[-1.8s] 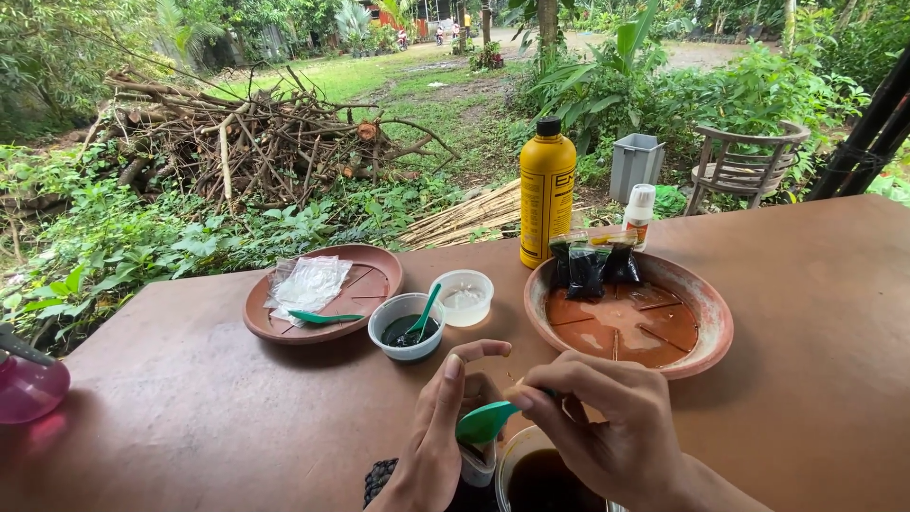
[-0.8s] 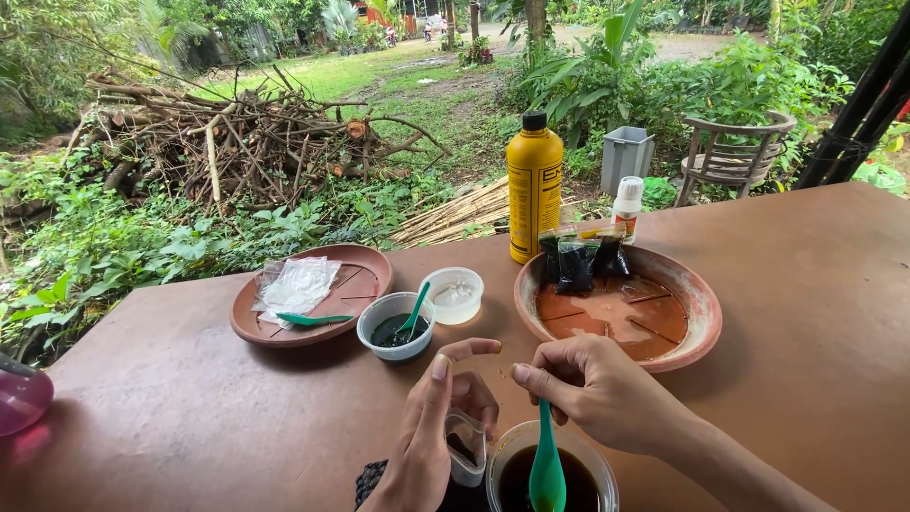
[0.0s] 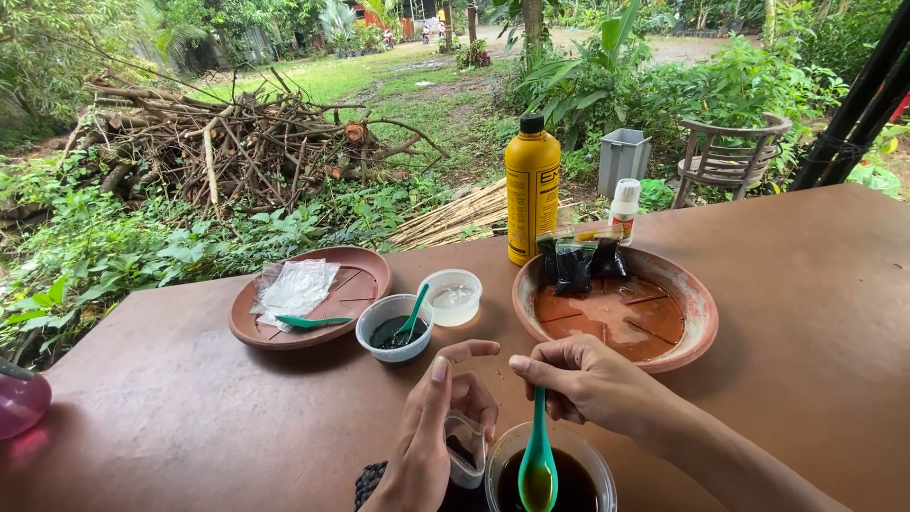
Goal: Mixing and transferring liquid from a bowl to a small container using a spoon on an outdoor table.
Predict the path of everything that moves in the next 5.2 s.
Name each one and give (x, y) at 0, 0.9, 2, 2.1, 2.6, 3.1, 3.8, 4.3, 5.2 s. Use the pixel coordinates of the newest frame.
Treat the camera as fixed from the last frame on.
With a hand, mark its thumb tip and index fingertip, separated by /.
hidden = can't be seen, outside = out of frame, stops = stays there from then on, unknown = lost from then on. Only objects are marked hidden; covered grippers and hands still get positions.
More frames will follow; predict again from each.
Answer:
green plastic spoon: (539, 448) (499, 395) (540, 444) (538, 451) (540, 455) (538, 456) (533, 414) (480, 400) (535, 440)
right hand: (510, 360)/(532, 401) (531, 322)/(535, 362) (515, 358)/(543, 398) (508, 363)/(536, 406) (509, 370)/(537, 410) (506, 373)/(534, 409) (530, 328)/(541, 368) (502, 353)/(499, 366) (513, 354)/(538, 393)

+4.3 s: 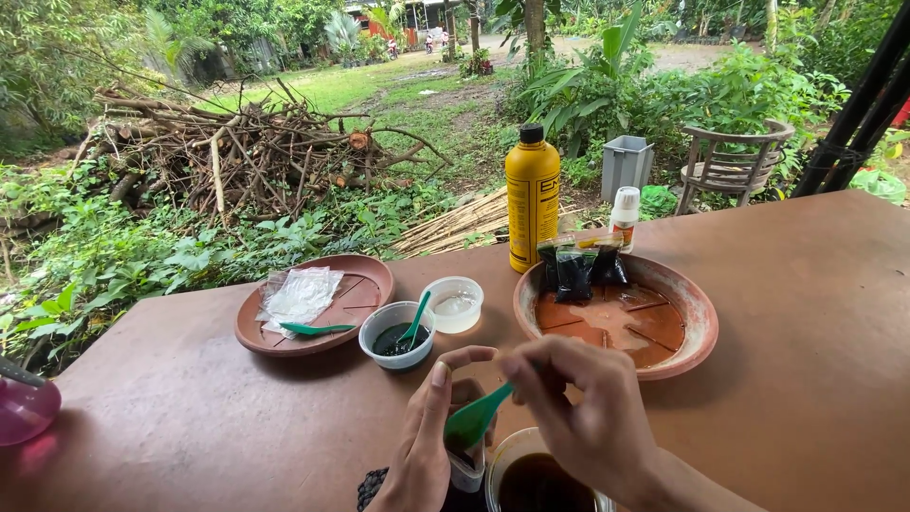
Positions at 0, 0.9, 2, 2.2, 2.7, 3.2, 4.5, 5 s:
green plastic spoon: (483, 410) (539, 450) (540, 456) (541, 439) (494, 404) (540, 381) (541, 458) (541, 426)
right hand: (505, 363)/(503, 375) (517, 363)/(542, 402) (512, 371)/(535, 407) (520, 354)/(539, 390) (515, 333)/(514, 371) (573, 309)/(568, 344) (512, 376)/(533, 411) (528, 340)/(551, 381)

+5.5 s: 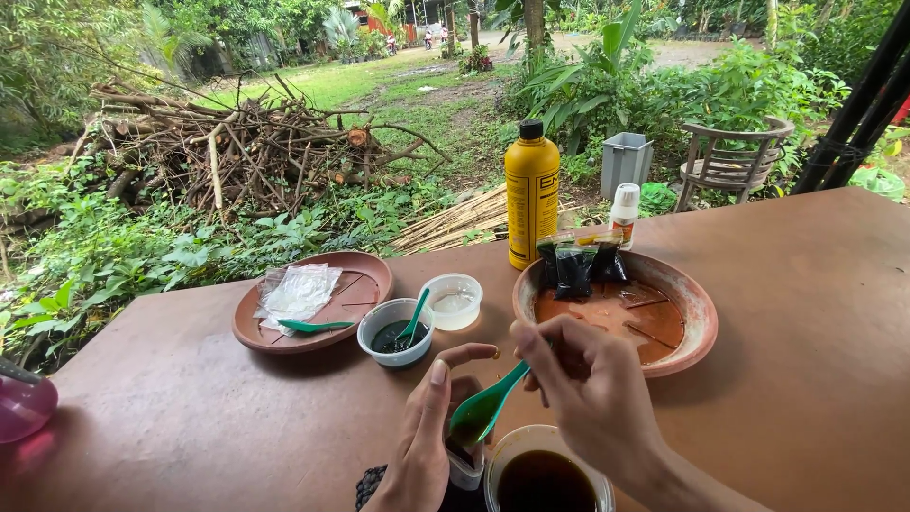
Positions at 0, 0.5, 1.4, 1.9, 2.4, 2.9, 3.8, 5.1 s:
green plastic spoon: (491, 400) (537, 381) (546, 444) stops
small clear plastic pouch: (466, 465) (465, 461) (466, 457) (466, 450) (459, 448) (454, 457) (457, 450) (459, 451)
left hand: (438, 362)/(497, 352) (442, 367)/(499, 353) (437, 363)/(492, 348) (429, 361)/(468, 328) (418, 354)/(463, 320) (416, 357)/(464, 321) (419, 356)/(472, 329) (424, 357)/(472, 334)
right hand: (518, 333)/(520, 372) (572, 310)/(572, 350) (512, 402)/(536, 426) (478, 482)/(447, 395) (463, 464)/(428, 404) (461, 452)/(441, 406) (465, 479)/(455, 431) (487, 438)/(484, 436)

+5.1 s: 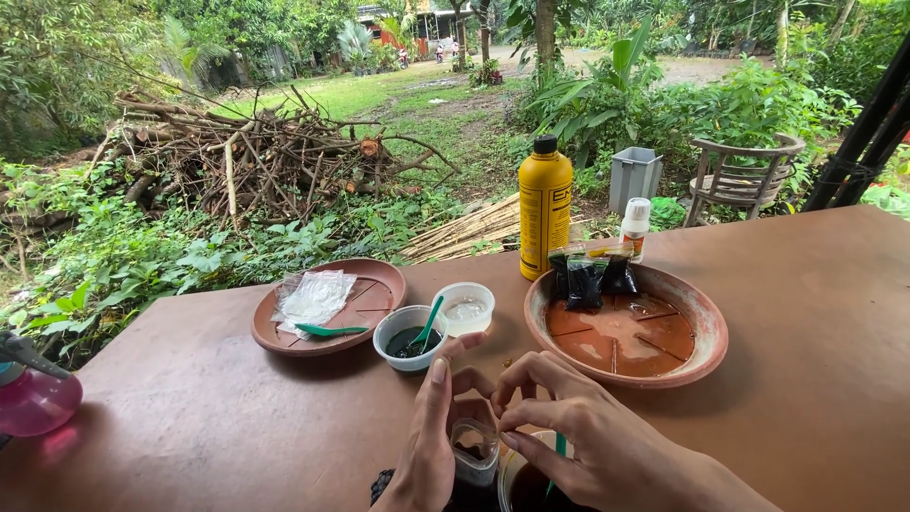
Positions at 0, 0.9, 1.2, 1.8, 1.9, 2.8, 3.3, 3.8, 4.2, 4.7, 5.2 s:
green plastic spoon: (560, 447) (560, 447) (560, 447) (560, 447) (560, 447) (556, 456) (562, 429) (535, 397) (503, 420) (562, 441) (557, 458)
left hand: (442, 364)/(487, 343) (441, 362)/(495, 344) (439, 363)/(497, 349) (435, 364)/(504, 354) (436, 363)/(505, 353) (439, 364)/(508, 363) (439, 365)/(509, 364) stops
right hand: (503, 444)/(499, 443) (500, 442)/(500, 432) (504, 440)/(497, 425) (519, 415)/(513, 394) (528, 411)/(522, 387) (524, 437)/(543, 445) (544, 367)/(565, 395) (546, 333)/(561, 369) (518, 406)/(525, 406) (535, 379)/(557, 409) (522, 397)/(546, 427)

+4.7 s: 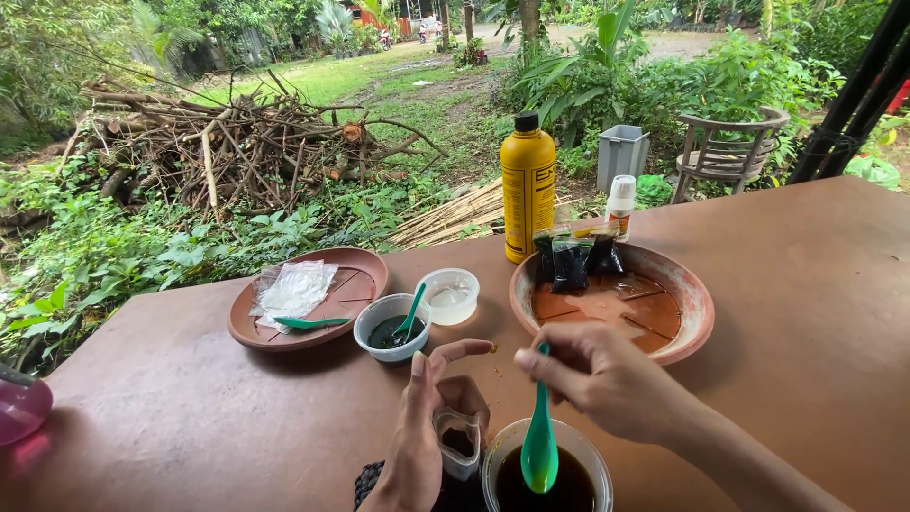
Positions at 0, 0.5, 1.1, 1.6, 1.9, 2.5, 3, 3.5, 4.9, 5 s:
green plastic spoon: (540, 424) (535, 441) (537, 420) (494, 381) (486, 401) (541, 412) (534, 445) (539, 440) (537, 395) (530, 383)
left hand: (418, 357)/(494, 348) (422, 358)/(496, 349) (424, 357)/(496, 349) (423, 355)/(494, 348) (424, 354)/(495, 350) (419, 356)/(507, 391) (422, 358)/(507, 394) (421, 358)/(507, 391) (421, 358)/(495, 353) (421, 358)/(494, 354)
right hand: (517, 362)/(539, 390) (504, 380)/(528, 409) (520, 352)/(538, 380) (513, 323)/(517, 355) (505, 382)/(512, 384) (526, 339)/(554, 375) (503, 378)/(526, 411) (508, 373)/(531, 406) (532, 329)/(556, 360) (537, 315)/(559, 348)

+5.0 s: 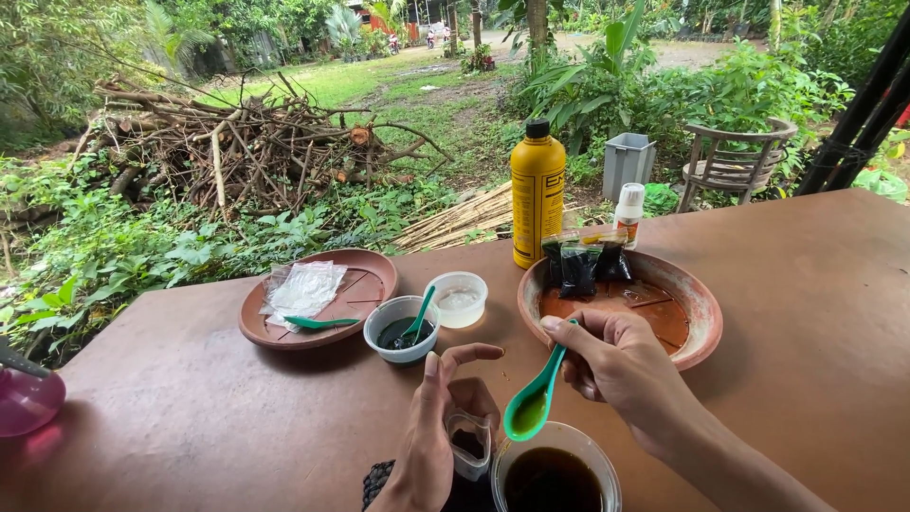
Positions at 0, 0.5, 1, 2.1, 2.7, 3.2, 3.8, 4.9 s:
green plastic spoon: (540, 385) (492, 411) (556, 388) (542, 443) (531, 399) (495, 384) (553, 355) (549, 421)
right hand: (547, 319)/(568, 351) (503, 401)/(511, 399) (559, 317)/(567, 353) (514, 373)/(538, 406) (530, 332)/(543, 364) (506, 323)/(512, 359) (576, 293)/(572, 324) (537, 369)/(553, 393)

